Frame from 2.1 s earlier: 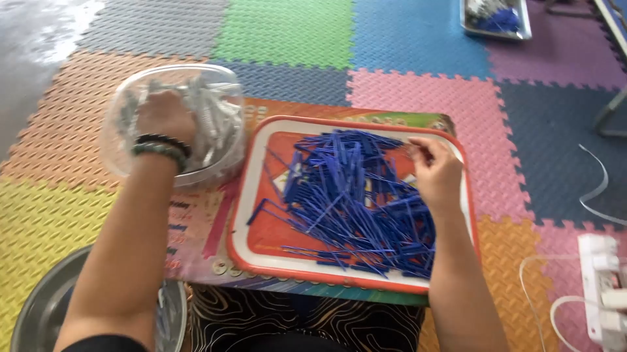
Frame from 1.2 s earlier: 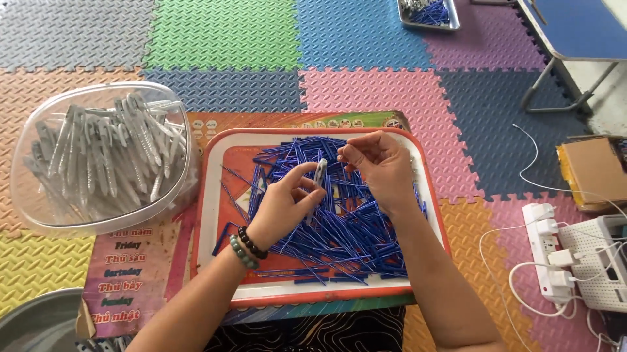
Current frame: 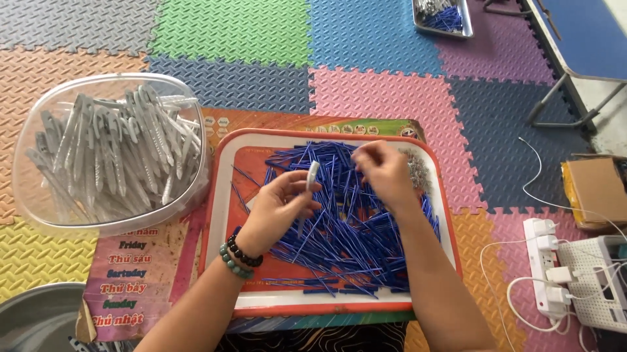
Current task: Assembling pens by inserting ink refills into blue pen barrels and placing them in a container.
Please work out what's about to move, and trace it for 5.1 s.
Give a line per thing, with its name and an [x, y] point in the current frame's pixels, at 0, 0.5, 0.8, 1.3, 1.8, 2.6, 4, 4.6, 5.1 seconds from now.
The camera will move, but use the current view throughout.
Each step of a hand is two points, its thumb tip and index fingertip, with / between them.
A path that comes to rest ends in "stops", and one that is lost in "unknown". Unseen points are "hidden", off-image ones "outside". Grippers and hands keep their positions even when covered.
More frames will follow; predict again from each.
clear pen barrel with grey clip: [307, 196] [319, 209] [320, 211] [310, 197] [301, 198] [299, 200] [316, 217] stops
thin blue ink refill: hidden [369, 154] [360, 163] hidden hidden hidden hidden hidden hidden
short blue pen plunger: hidden hidden hidden hidden hidden hidden [342, 171] [336, 181] [333, 181]
left hand: [308, 192]/[309, 171] [321, 211]/[330, 186] [321, 212]/[331, 188] [311, 197]/[313, 168] [299, 197]/[291, 153] [297, 199]/[295, 160] [318, 220]/[328, 190] stops
right hand: [359, 154]/[357, 154] [392, 142]/[396, 137] [381, 145]/[385, 137] [348, 155]/[346, 153] [331, 189]/[331, 167] [337, 190]/[343, 182] [341, 168]/[352, 157] [341, 171]/[342, 164] [341, 174]/[338, 173]

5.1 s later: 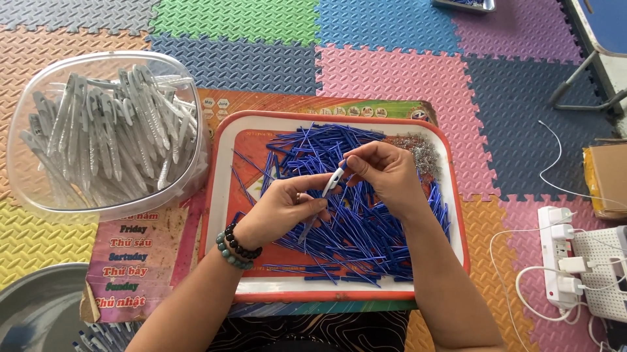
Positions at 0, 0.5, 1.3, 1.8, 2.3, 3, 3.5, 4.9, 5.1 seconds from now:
clear pen barrel with grey clip: [320, 202] [318, 201] [320, 207] [321, 209] [323, 209] [324, 210] [285, 200] [208, 234] [208, 234]
left hand: [322, 203]/[332, 175] [319, 202]/[328, 174] [320, 206]/[330, 178] [322, 209]/[330, 180] [323, 210]/[334, 183] [327, 209]/[335, 180] [288, 203]/[299, 171] [141, 100]/[139, 104] [146, 100]/[128, 56]
right hand: [350, 158]/[348, 156] [342, 161]/[344, 164] [343, 163]/[346, 168] [342, 165]/[350, 173] [349, 162]/[355, 172] [346, 162]/[359, 174] [403, 128]/[410, 126] [402, 145]/[397, 132] [403, 141]/[398, 131]

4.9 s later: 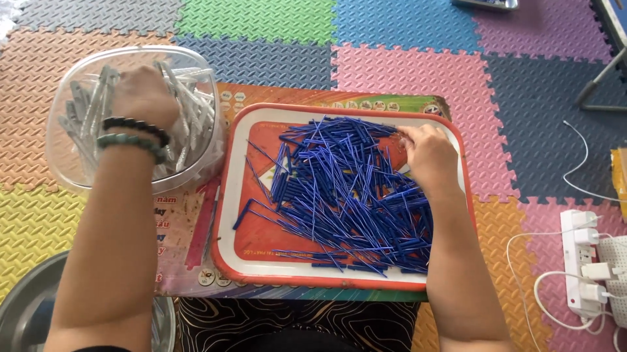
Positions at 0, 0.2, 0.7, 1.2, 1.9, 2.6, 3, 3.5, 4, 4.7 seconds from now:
clear pen barrel with grey clip: hidden [152, 69] [331, 172] [330, 178] [318, 169] [320, 180] [325, 187] [325, 187] [324, 185] [314, 173]
thin blue ink refill: hidden hidden hidden hidden hidden [391, 129] [379, 136] [362, 145] hidden hidden
left hand: [156, 99]/[155, 103] [160, 98]/[145, 57] [332, 190]/[334, 152] [330, 194]/[336, 158] [319, 185]/[321, 153] [320, 189]/[326, 165] [323, 194]/[333, 170] [322, 194]/[332, 171] [321, 191]/[329, 165] [312, 180]/[313, 149]
right hand: [405, 141]/[399, 129] [404, 137]/[400, 127] [367, 135]/[374, 128] [354, 144]/[359, 140] [353, 154]/[356, 130] [403, 120]/[425, 94] [392, 127]/[409, 101] [373, 136]/[385, 112] [353, 149]/[342, 147] [360, 157]/[361, 150]

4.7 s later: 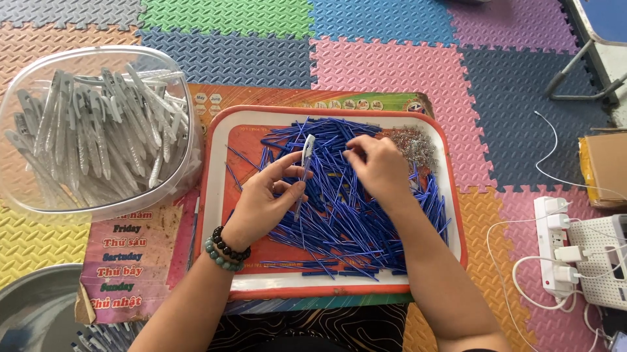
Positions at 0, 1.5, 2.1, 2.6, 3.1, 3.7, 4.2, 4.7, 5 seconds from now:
clear pen barrel with grey clip: [303, 176] [312, 189] [303, 188] [303, 189] [305, 190] [303, 187] [276, 173] [169, 241] [179, 247]
short blue pen plunger: hidden [345, 149] [338, 153] [335, 157] hidden hidden hidden hidden hidden
left hand: [300, 184]/[300, 151] [309, 199]/[317, 174] [300, 194]/[309, 172] [298, 193]/[307, 173] [302, 197]/[312, 176] [301, 194]/[310, 172] [279, 172]/[284, 152] [170, 244]/[161, 224] [175, 231]/[171, 208]
right hand: [348, 157]/[349, 150] [356, 142]/[354, 132] [348, 147]/[344, 140] [342, 153]/[335, 149] [342, 158]/[336, 154] [362, 139]/[358, 133] [380, 150]/[381, 144] [387, 148]/[386, 138] [390, 145]/[388, 139]

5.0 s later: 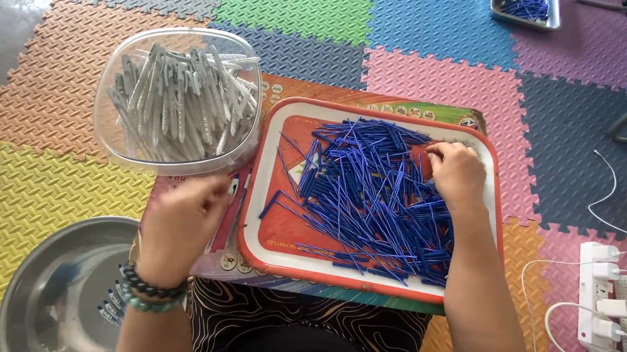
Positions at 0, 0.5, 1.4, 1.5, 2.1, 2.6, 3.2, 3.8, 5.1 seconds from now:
clear pen barrel with grey clip: hidden hidden [358, 177] [357, 182] [355, 182] [343, 174] [353, 194] [350, 196] [349, 190]
thin blue ink refill: hidden hidden hidden hidden hidden hidden [417, 152] [385, 164] hidden
left hand: [224, 200]/[224, 179] [219, 65]/[210, 54] [365, 173]/[368, 165] [366, 181]/[368, 168] [361, 181]/[368, 165] [348, 171]/[351, 159] [357, 197]/[366, 175] [355, 199]/[367, 177] [351, 193]/[359, 163]
right hand: [433, 156]/[431, 150] [432, 161]/[435, 161] [406, 144]/[412, 140] [403, 147]/[409, 143] [383, 161]/[383, 157] [377, 174]/[378, 158] [429, 147]/[457, 121] [392, 159]/[399, 140] [403, 153]/[407, 132]

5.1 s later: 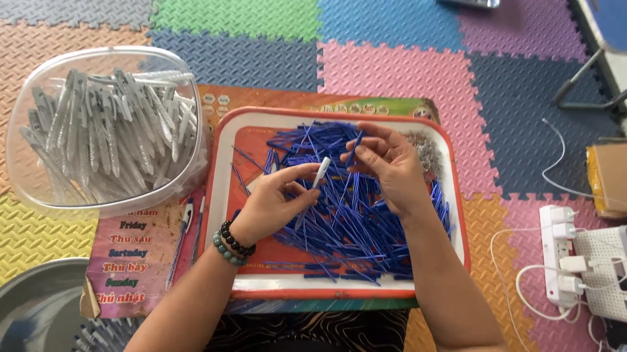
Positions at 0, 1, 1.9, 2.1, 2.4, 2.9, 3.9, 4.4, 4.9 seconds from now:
short blue pen plunger: [355, 149] [351, 147] [353, 150] [354, 149] [360, 146] [352, 147] [346, 155] [345, 156] [341, 161]
left hand: [313, 194]/[318, 163] [322, 201]/[335, 173] [325, 203]/[336, 173] [323, 196]/[333, 167] [320, 195]/[328, 165] [320, 196]/[330, 167] [315, 186]/[325, 164] stops
right hand: [360, 148]/[362, 125] [357, 150]/[360, 127] [359, 152]/[361, 130] [361, 147]/[363, 128] [367, 140]/[373, 125] [357, 143]/[363, 125] [357, 145]/[355, 137] [353, 149]/[349, 140] [345, 158]/[342, 151]

